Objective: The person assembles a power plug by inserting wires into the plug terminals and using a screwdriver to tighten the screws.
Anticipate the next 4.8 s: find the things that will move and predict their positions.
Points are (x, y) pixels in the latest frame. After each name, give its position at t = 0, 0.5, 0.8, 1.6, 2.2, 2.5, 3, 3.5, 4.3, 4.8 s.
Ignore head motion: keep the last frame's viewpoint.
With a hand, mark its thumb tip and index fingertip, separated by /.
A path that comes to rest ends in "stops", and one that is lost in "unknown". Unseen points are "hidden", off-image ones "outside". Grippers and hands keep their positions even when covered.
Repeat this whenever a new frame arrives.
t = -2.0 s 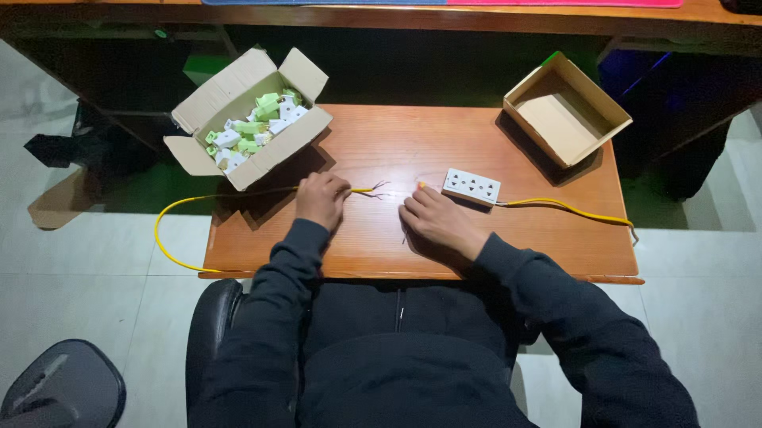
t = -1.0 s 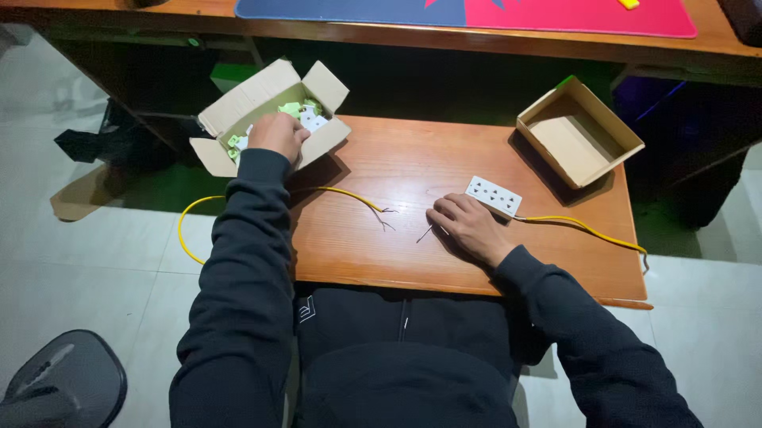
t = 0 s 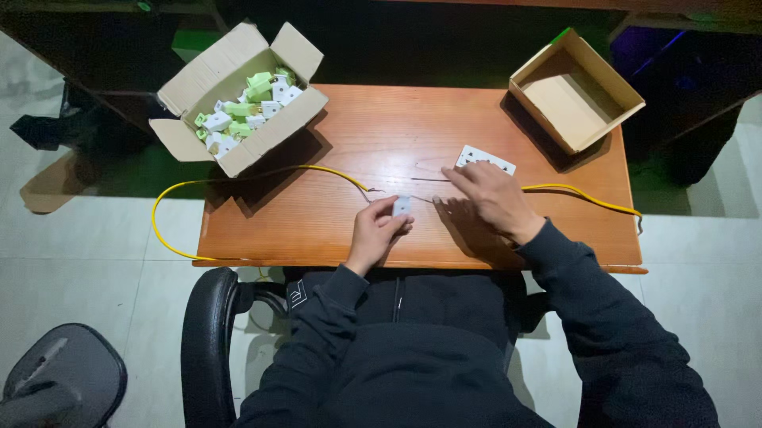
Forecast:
yellow-handled screwdriver: (450, 181) (452, 201) (468, 194) (455, 202) stops
white plug body: (402, 207) (411, 194) stops
left hand: (406, 218)/(400, 198) (415, 203)/(407, 190) (417, 204)/(413, 191) (416, 198)/(417, 173) (422, 199)/(421, 189) (423, 201)/(421, 195) stops
right hand: (461, 183)/(450, 176) (453, 202)/(450, 202) (472, 184)/(465, 182) (451, 204)/(455, 199) (454, 196)/(459, 191) (452, 197)/(456, 195) (459, 191)/(462, 188) (456, 198)/(455, 191) (454, 203)/(451, 180) (452, 202)/(446, 185)

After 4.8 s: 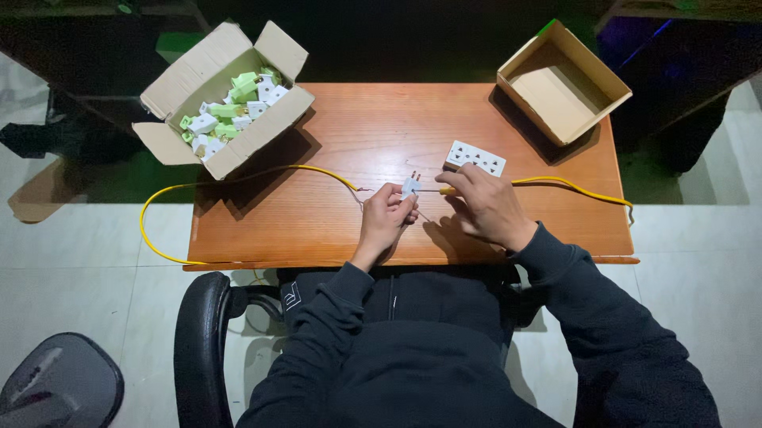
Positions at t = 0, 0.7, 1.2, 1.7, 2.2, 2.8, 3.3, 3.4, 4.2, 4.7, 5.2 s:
yellow-handled screwdriver: (444, 190) (440, 190) (444, 192) (452, 192) (452, 189) (443, 168) (441, 154) stops
left hand: (413, 198)/(411, 192) (415, 198)/(412, 192) (415, 198)/(412, 193) (416, 199)/(413, 193) (415, 195)/(414, 191) (416, 197)/(414, 192) (416, 194)/(413, 190) (415, 193)/(413, 190) (404, 195)/(403, 168) (402, 194)/(401, 171) (399, 195)/(390, 168)
right hand: (444, 195)/(438, 179) (446, 197)/(435, 173) (445, 192)/(438, 176) (443, 199)/(436, 175) (449, 191)/(436, 172) (445, 185)/(437, 178) (417, 208)/(410, 178) (415, 206)/(411, 178) (411, 199)/(408, 173) (411, 195)/(407, 167) (413, 192)/(414, 169)

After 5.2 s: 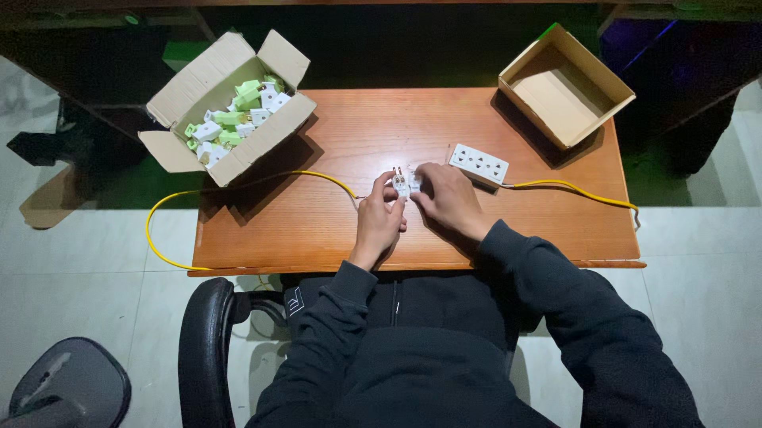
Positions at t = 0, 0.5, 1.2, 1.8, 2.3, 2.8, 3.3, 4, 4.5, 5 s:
yellow-handled screwdriver: (446, 162) (446, 162) (446, 162) (446, 162) (446, 162) (446, 162) (438, 170) (427, 185) stops
left hand: (401, 201)/(392, 174) (400, 204)/(399, 174) (403, 206)/(402, 180) (404, 197)/(402, 184) (401, 196)/(400, 188) (400, 194)/(397, 179) (407, 199)/(405, 193) (405, 199)/(400, 179) (405, 197)/(406, 191) (405, 197)/(406, 193)
right hand: (415, 198)/(416, 175) (420, 186)/(408, 170) (413, 184)/(410, 178) (417, 184)/(412, 179) (418, 193)/(418, 191) (435, 198)/(435, 193) (448, 192)/(448, 184) (444, 187)/(440, 181) stops

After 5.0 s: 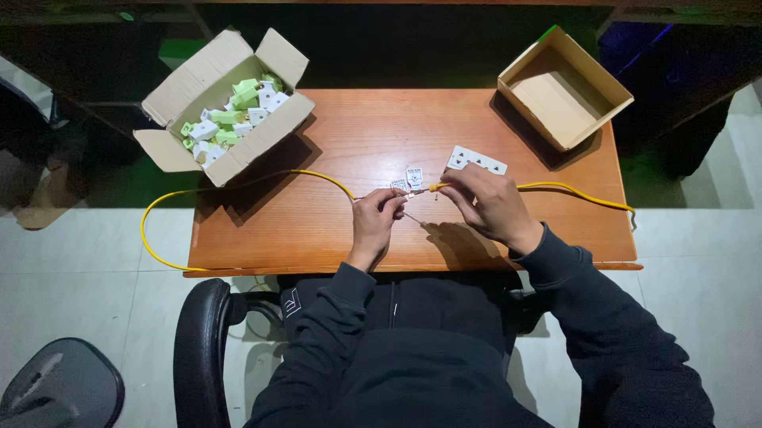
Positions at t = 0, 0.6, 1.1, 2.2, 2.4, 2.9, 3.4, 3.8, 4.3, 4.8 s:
yellow-handled screwdriver: (437, 187) (438, 186) (438, 188) (444, 184) (444, 187) (444, 183) (440, 175) (435, 170) stops
metal plug pin: (402, 195) (402, 196) (403, 195) (404, 196) (404, 196) (405, 196) (408, 196) (392, 180) (383, 180) (380, 182)
left hand: (403, 197)/(405, 193) (403, 197)/(405, 194) (403, 198)/(405, 197) (406, 198)/(407, 202) (407, 199)/(406, 202) (407, 198)/(406, 204) (410, 200)/(414, 201) (390, 190)/(388, 181) (389, 196)/(387, 180) (412, 206)/(414, 198)
right hand: (442, 186)/(441, 180) (444, 186)/(442, 180) (445, 186)/(445, 180) (449, 194)/(436, 162) (447, 182)/(438, 166) (442, 190)/(435, 165) (444, 188)/(443, 181) (440, 192)/(441, 182) (423, 205)/(429, 198) (419, 206)/(421, 199)

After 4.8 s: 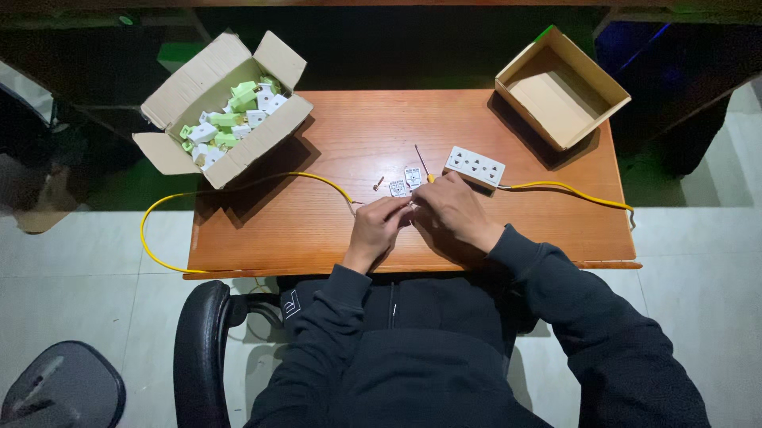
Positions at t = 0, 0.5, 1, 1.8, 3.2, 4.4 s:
yellow-handled screwdriver: (429, 176) (429, 176) (427, 178) (455, 186) (446, 193) (443, 201)
right hand: (417, 207)/(420, 201) (421, 198)/(416, 185) (443, 202)/(439, 189) (468, 187)/(477, 191) (457, 188)/(475, 198) (440, 198)/(446, 188)

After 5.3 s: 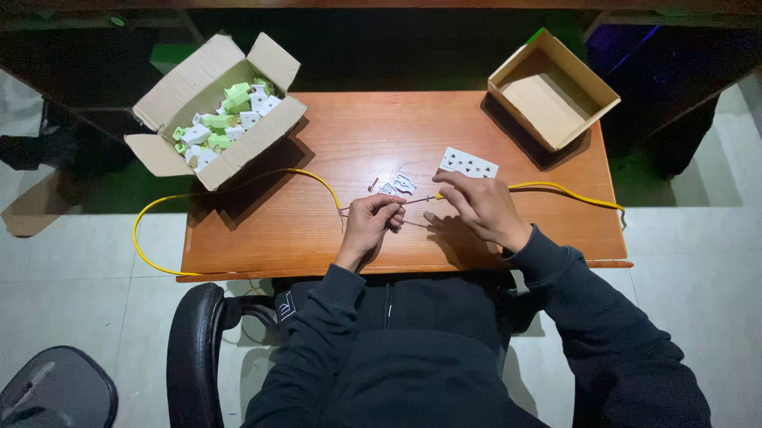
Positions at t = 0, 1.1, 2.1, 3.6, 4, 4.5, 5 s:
yellow-handled screwdriver: (438, 196) (442, 194) (443, 189) (432, 174) stops
yellow cable with stripped end: (251, 180) (251, 180) (251, 180) (251, 180) (255, 184) (261, 194) (263, 192)
metal plug pin: (401, 202) (403, 202) (401, 202) (416, 198) (409, 200) (404, 203) (401, 204)
left hand: (398, 203)/(405, 199) (399, 202)/(407, 198) (396, 201)/(404, 198) (388, 221)/(387, 209) (369, 205)/(371, 194) (393, 204)/(395, 199) (394, 206)/(395, 202)
right hand: (445, 186)/(434, 176) (443, 183)/(435, 167) (440, 191)/(432, 166) (420, 200)/(419, 197) (411, 202)/(409, 197) (408, 206)/(405, 202) (404, 205)/(400, 205)

